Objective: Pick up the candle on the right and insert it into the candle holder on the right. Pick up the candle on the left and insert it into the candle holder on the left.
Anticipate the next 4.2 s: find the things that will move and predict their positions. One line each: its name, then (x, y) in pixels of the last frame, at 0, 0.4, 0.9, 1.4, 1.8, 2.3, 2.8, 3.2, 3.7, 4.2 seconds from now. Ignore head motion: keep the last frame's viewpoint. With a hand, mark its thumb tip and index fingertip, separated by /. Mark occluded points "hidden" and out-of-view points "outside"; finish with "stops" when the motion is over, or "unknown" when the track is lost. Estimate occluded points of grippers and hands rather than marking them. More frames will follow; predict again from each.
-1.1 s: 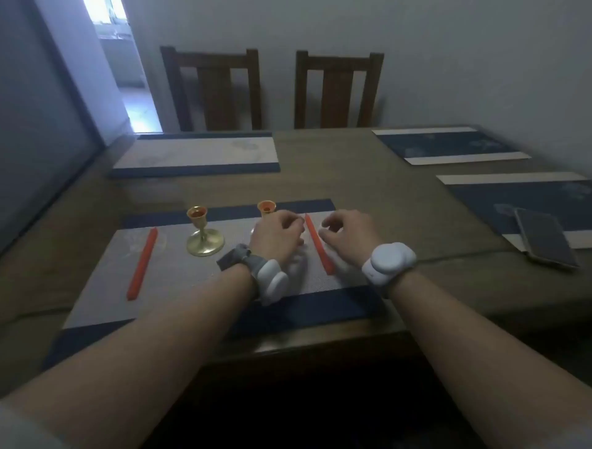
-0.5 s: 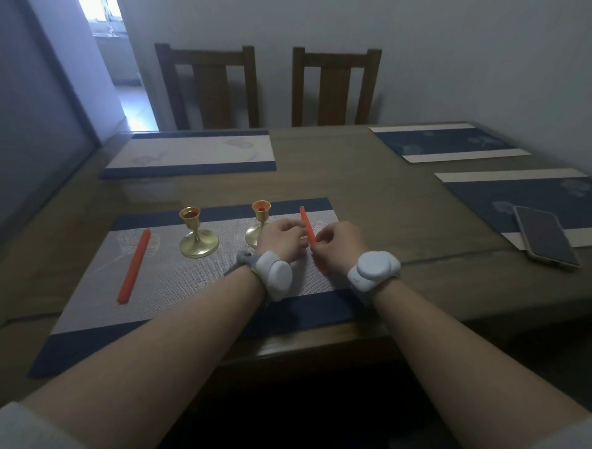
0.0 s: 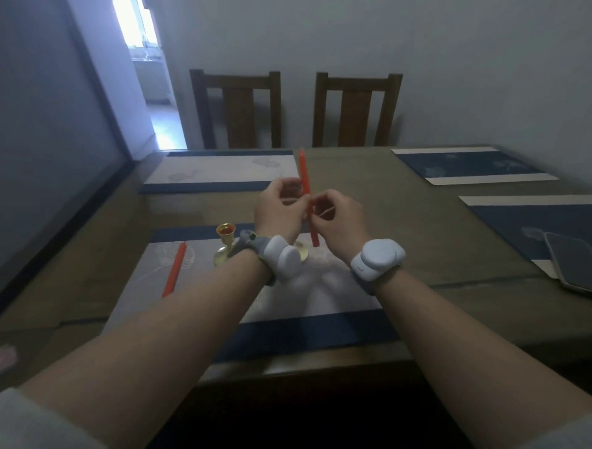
red taper candle: (308, 197) (286, 176) (291, 184) stops
red taper candle: (173, 275) (173, 275) (173, 275) (173, 275) (173, 275) (173, 275) (161, 277) (177, 257) (210, 192) (216, 189)
left hand: (308, 195)/(303, 182) (288, 176)/(284, 162) (294, 187)/(291, 175) (295, 195)/(293, 186) (275, 194)/(274, 187) (172, 238)/(177, 230) (158, 270)/(161, 259) (181, 252)/(176, 242) (215, 191)/(209, 175) (221, 193)/(216, 179)
right hand: (308, 213)/(310, 206) (288, 192)/(287, 184) (293, 203)/(292, 196) (295, 209)/(293, 204) (298, 211)/(300, 201) (208, 257)/(209, 253) (168, 285)/(171, 293) (182, 267)/(183, 258) (218, 210)/(218, 200) (222, 205)/(222, 201)

